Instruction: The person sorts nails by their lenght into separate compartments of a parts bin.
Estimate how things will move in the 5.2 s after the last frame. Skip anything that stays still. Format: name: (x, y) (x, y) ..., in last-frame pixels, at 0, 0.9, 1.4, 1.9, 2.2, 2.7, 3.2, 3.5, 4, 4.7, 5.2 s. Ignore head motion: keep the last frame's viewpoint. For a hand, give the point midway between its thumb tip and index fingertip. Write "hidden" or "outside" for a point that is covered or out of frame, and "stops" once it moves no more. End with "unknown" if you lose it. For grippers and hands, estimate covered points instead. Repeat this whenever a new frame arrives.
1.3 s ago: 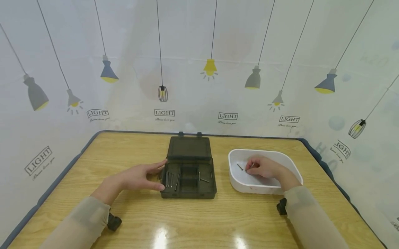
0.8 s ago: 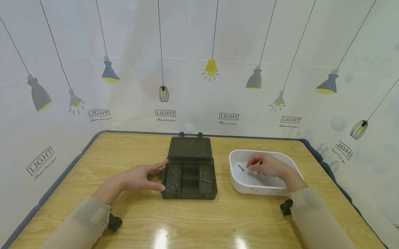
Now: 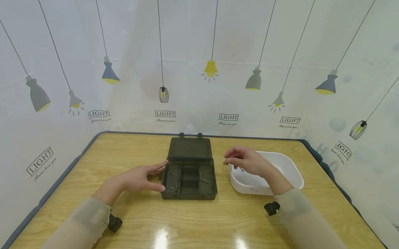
short metal nail: (224, 164) (208, 166) (203, 176) stops
short metal nail: (241, 169) (241, 169) (241, 169) (241, 169) (241, 169) (242, 170) (243, 171) (243, 171) (244, 171) (231, 160) (219, 167)
right hand: (225, 158) (209, 163) (220, 156) (239, 161) (241, 166) (241, 169) (242, 169) (242, 169) (243, 168) (230, 158) (217, 161)

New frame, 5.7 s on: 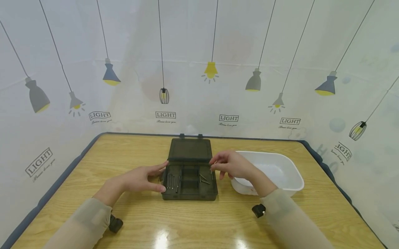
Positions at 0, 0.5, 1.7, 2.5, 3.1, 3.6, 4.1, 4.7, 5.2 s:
dark plastic parts bin's hinged lid: (190, 149) (190, 149) (190, 149) (190, 149) (191, 144) (191, 141) (191, 140) (192, 145) (191, 156)
right hand: (211, 165) (207, 168) (210, 147) (211, 152) (211, 151) (211, 148) (212, 143) (215, 143) (215, 154)

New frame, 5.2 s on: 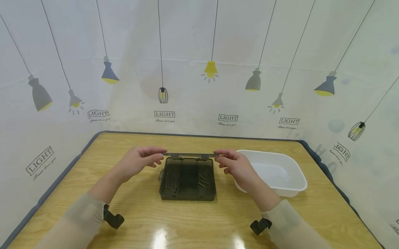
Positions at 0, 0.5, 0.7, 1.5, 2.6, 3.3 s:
dark plastic parts bin's hinged lid: (190, 156) (190, 164) (189, 169) (188, 174) (189, 175) hidden
left hand: (167, 152) (166, 166) (166, 173) (168, 182) (183, 184) unknown
right hand: (214, 154) (214, 168) (213, 174) (211, 184) (198, 184) unknown

